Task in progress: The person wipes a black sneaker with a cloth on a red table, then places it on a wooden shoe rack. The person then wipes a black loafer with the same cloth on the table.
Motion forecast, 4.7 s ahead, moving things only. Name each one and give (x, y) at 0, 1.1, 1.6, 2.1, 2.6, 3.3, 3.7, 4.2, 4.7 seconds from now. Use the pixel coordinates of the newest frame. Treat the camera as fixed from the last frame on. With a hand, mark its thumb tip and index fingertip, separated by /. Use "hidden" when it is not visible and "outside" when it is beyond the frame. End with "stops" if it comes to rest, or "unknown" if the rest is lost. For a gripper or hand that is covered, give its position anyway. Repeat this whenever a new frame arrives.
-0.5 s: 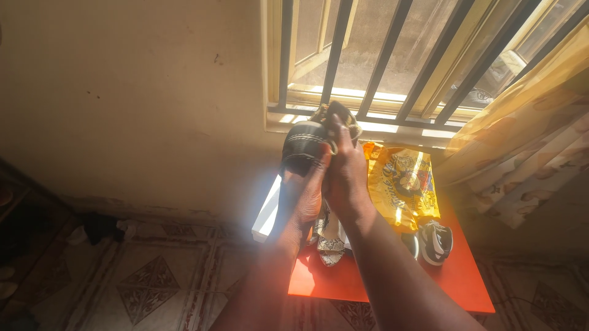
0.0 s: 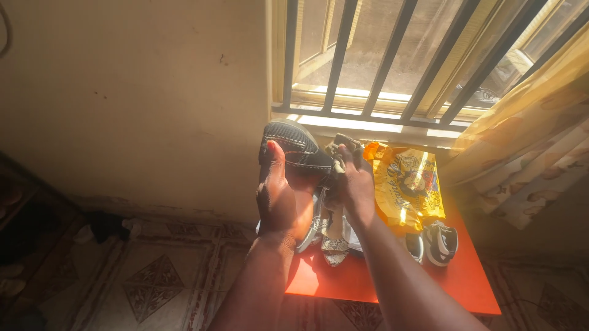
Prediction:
black loafer with white stitching: (298, 154) (281, 145) (297, 155) (306, 160) (314, 167) (317, 159) (292, 143) (308, 147) (285, 143)
brown patterned cloth: (341, 154) (294, 120) (344, 160) (366, 175) (376, 171) (354, 132) (296, 143) (315, 137) (293, 160)
left hand: (273, 141)/(297, 142) (264, 143)/(287, 132) (262, 141)/(282, 135) (258, 133)/(277, 135) (269, 143)/(264, 132) (298, 164)/(307, 177) (272, 153)/(289, 164) (296, 161)/(308, 167) (276, 157)/(288, 174)
right hand: (337, 146)/(330, 166) (279, 157)/(292, 135) (343, 161)/(337, 160) (369, 173)/(365, 171) (386, 163)/(379, 161) (357, 126)/(354, 122) (290, 164)/(300, 153) (307, 142)/(304, 152) (288, 162)/(286, 172)

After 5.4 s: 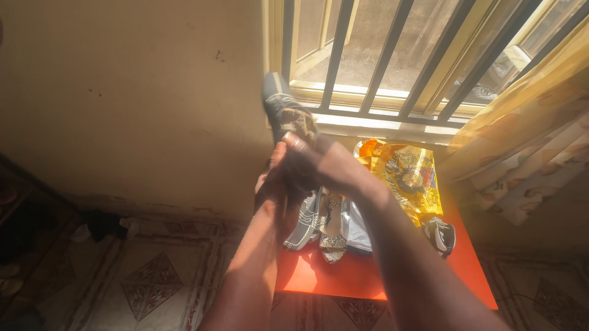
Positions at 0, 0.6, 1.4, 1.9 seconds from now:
black loafer with white stitching: (286, 127) (297, 130) (281, 128) (303, 142)
brown patterned cloth: (299, 129) (312, 137) (292, 151) (310, 112)
left hand: (280, 140)/(290, 153) (277, 144)/(284, 156) (266, 151)/(282, 160) (296, 155)/(300, 164)
right hand: (285, 140)/(296, 155) (294, 140)/(292, 150) (289, 163)/(280, 161) (285, 106)/(298, 135)

